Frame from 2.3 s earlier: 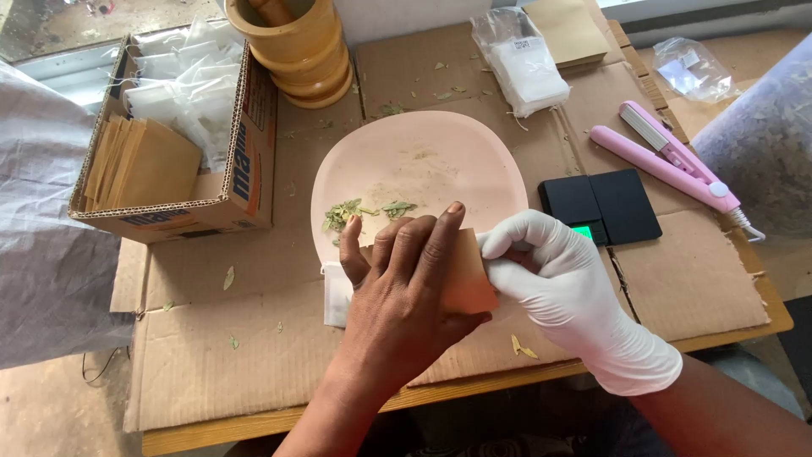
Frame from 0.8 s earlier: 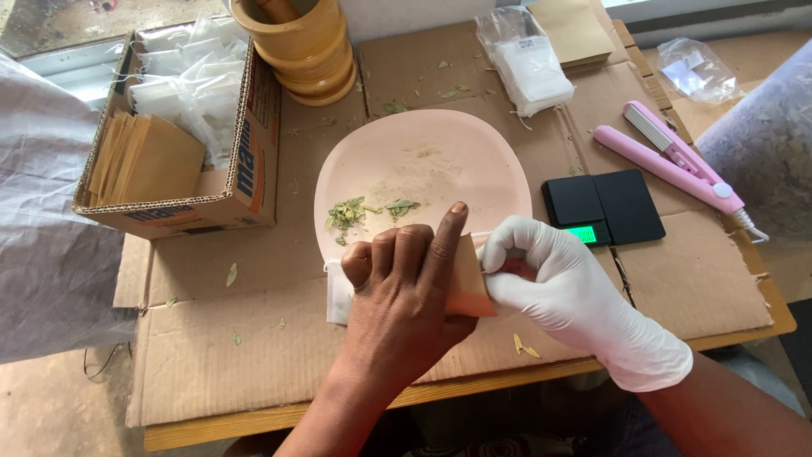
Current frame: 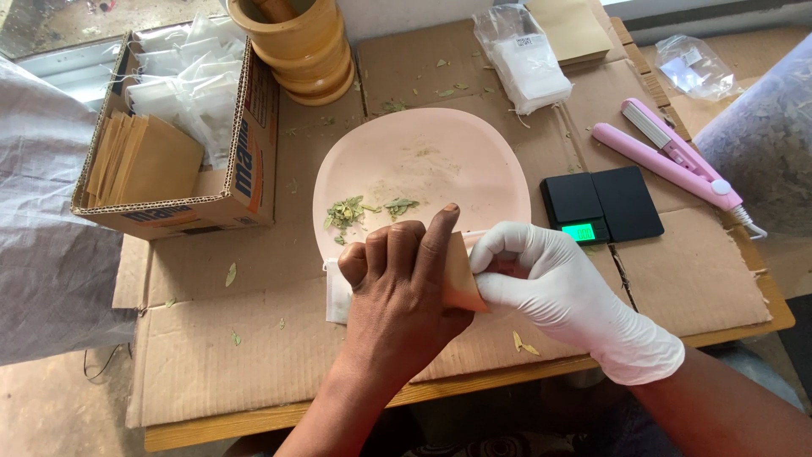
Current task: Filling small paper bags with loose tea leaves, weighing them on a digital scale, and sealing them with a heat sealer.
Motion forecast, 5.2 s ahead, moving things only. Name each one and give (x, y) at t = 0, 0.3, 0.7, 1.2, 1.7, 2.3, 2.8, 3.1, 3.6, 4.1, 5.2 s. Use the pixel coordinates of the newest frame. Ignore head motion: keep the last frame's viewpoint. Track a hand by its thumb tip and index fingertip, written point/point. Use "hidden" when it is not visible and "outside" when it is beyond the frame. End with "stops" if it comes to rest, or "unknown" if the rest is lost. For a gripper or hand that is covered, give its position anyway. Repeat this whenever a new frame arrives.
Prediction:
brown paper pouch: (449, 273) (453, 270) (451, 269) (451, 263) (459, 272) (466, 271) (468, 274) (466, 274) (461, 280) (434, 263) (453, 294)
left hand: (456, 309)/(450, 215) (465, 305)/(453, 216) (471, 288)/(447, 212) (452, 307)/(434, 206) (469, 317)/(449, 215) (451, 319)/(440, 218) (447, 318)/(443, 229) (456, 315)/(437, 221) (445, 327)/(454, 230) (418, 311)/(418, 215) (436, 337)/(457, 243)
right hand: (479, 287)/(479, 274) (480, 277)/(478, 266) (474, 267)/(461, 264) (506, 253)/(489, 263) (517, 261)/(482, 284) (517, 281)/(476, 252) (496, 297)/(465, 270) (487, 288)/(450, 288) (515, 291)/(500, 294) (501, 265)/(477, 257) (502, 314)/(491, 305)

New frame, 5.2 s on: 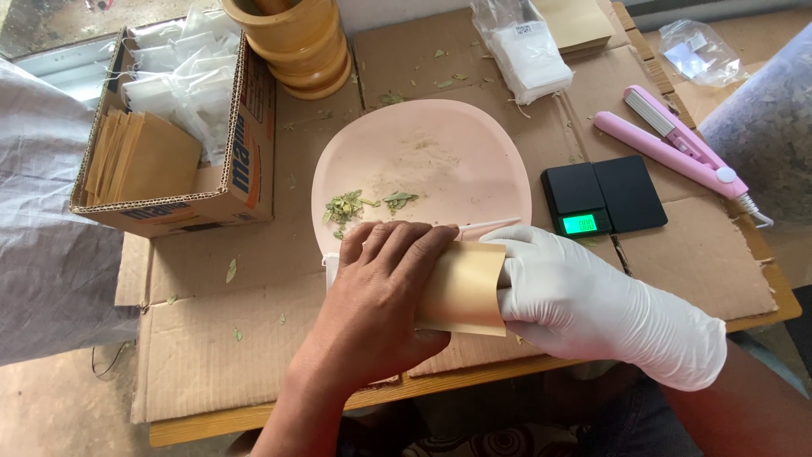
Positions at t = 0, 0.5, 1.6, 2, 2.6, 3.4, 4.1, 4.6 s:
brown paper pouch: (450, 287) (409, 279) (278, 271) (319, 290) (341, 306) (355, 309) (341, 318) (341, 318)
white drawstring tea bag: (331, 274) hidden (345, 283) (370, 257) (313, 301) (339, 301) (344, 311) (348, 326)
left hand: (434, 330)/(453, 235) (398, 335)/(418, 227) (293, 311)/(296, 227) (325, 342)/(349, 253) (339, 364)/(386, 276) (350, 368)/(394, 293) (348, 368)/(400, 278) (353, 366)/(389, 273)
right hand: (501, 306)/(490, 297) (490, 306)/(453, 293) (365, 276)/(362, 275) (406, 220)/(396, 213) (353, 266)/(336, 258) (379, 261)/(352, 260) (360, 293)/(363, 304) (352, 304)/(359, 316)

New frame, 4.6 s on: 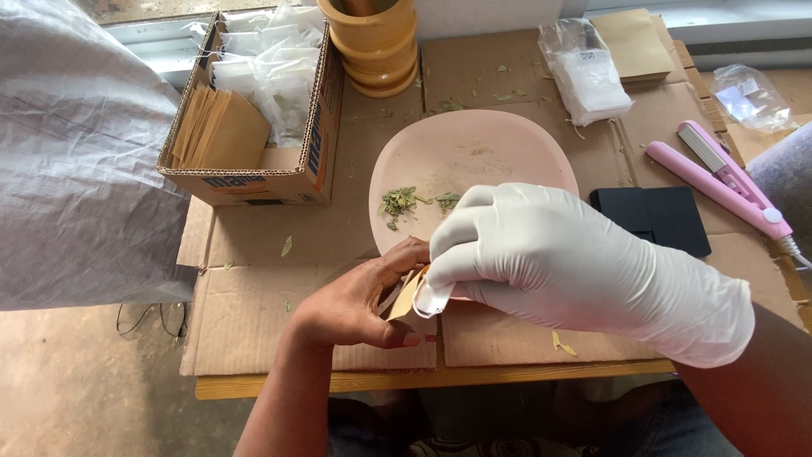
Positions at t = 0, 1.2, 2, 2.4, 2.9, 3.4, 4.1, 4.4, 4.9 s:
brown paper pouch: (407, 297) (418, 302) (420, 305) (418, 273) (417, 267) (417, 270) (415, 265) (421, 255) (424, 237)
left hand: (418, 341)/(452, 263) (416, 343)/(451, 260) (418, 344)/(452, 251) (411, 261)/(420, 213) (414, 262)/(440, 219) (427, 272)/(441, 223) (421, 271)/(431, 216) (410, 265)/(430, 211) (376, 260)/(405, 189)
right hand: (437, 281)/(442, 292) (438, 315)/(446, 288) (449, 308)/(458, 278) (457, 277)/(467, 278) (435, 276)/(445, 266) (424, 289)/(434, 277) (431, 276)/(440, 281) (452, 266)/(447, 257) (469, 258)/(465, 216)

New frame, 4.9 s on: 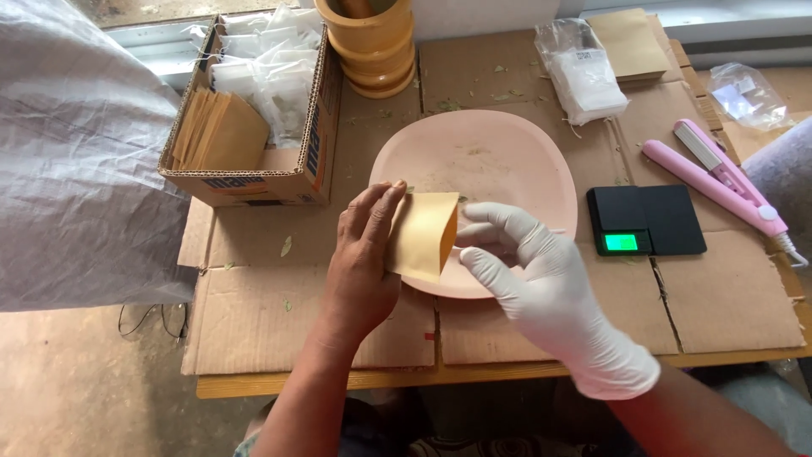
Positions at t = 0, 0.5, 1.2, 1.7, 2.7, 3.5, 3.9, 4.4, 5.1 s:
brown paper pouch: (421, 236) (420, 243) (418, 248) (423, 255) (438, 255) (438, 257) (434, 256) (432, 257) (420, 262)
left hand: (375, 259)/(403, 188) (385, 271)/(418, 202) (414, 263)/(422, 211) (374, 231)/(390, 196) (392, 232)/(404, 203) (384, 226)/(403, 205) (396, 234)/(413, 213) (400, 235)/(422, 218) (416, 267)/(432, 226)
right hand: (466, 256)/(462, 215) (457, 239)/(442, 238) (471, 233)/(459, 239) (483, 224)/(442, 196) (493, 259)/(456, 170) (517, 243)/(454, 184) (485, 239)/(487, 242) (474, 225)/(482, 241) (461, 234)/(438, 248)

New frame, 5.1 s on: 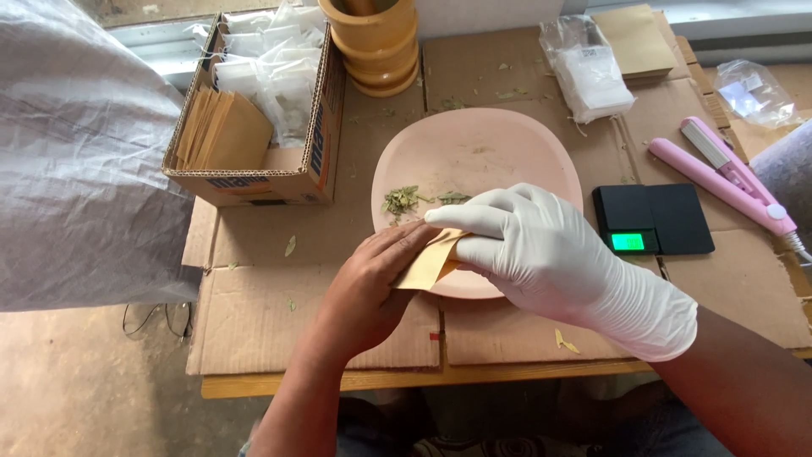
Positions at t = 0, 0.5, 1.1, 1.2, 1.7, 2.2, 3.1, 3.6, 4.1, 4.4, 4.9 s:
brown paper pouch: (426, 261) (428, 258) (437, 255) (436, 260) (437, 257) (422, 245) (418, 246) (421, 248) (430, 252) (435, 256) (455, 271)
pink heat sealer: (726, 179) (726, 179) (726, 179) (726, 179) (726, 179) (726, 179) (747, 160) (778, 131) (716, 172) (605, 215) (548, 246)
left hand: (422, 266)/(438, 225) (404, 265)/(437, 229) (426, 260)/(433, 254) (427, 261)/(435, 261) (428, 256)/(436, 252) (416, 242)/(416, 252) (412, 245)/(419, 234) (414, 246)/(420, 245) (425, 251)/(428, 250) (429, 256)/(433, 254) (451, 266)/(458, 261)
right hand: (468, 234)/(445, 248) (465, 242)/(461, 235) (477, 238)/(462, 204) (472, 238)/(463, 207) (494, 233)/(486, 196) (729, 146)/(736, 130) (707, 181)/(716, 132) (718, 151)/(731, 110) (640, 199)/(614, 153) (573, 244)/(560, 194) (529, 273)/(514, 222)

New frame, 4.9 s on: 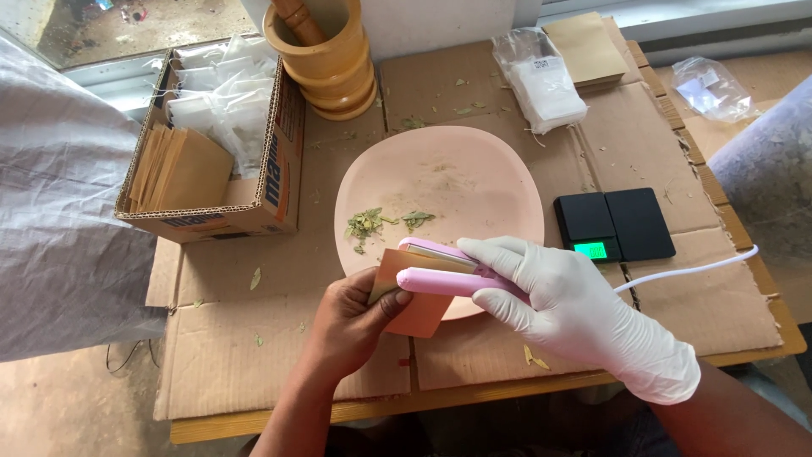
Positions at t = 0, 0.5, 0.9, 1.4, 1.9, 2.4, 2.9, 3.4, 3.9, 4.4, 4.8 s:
brown paper pouch: (414, 296) (419, 299) (424, 299) (427, 300) (427, 301) (427, 301) (429, 302) (428, 304) (424, 310) (429, 313) (435, 314)
pink heat sealer: (480, 277) (471, 278) (471, 278) (472, 277) (473, 276) (474, 276) (474, 277) (471, 281) (464, 288) (475, 291) (480, 292)
left hand: (408, 292)/(417, 284) (414, 296)/(424, 289) (417, 297)/(424, 291) (417, 299)/(422, 300) (419, 301)/(426, 296) (419, 300)/(426, 295) (422, 301)/(426, 299) (410, 297)/(417, 269) (407, 292)/(410, 269) (416, 292)/(417, 267) (425, 298)/(424, 271)
right hand: (480, 296)/(464, 244) (474, 300)/(459, 248) (472, 297)/(456, 251) (474, 297)/(458, 253) (472, 296)/(459, 254) (474, 295)/(459, 253) (473, 292)/(459, 252) (471, 295)/(458, 259) (463, 303)/(452, 265) (461, 315)/(447, 264) (456, 311)/(444, 275)

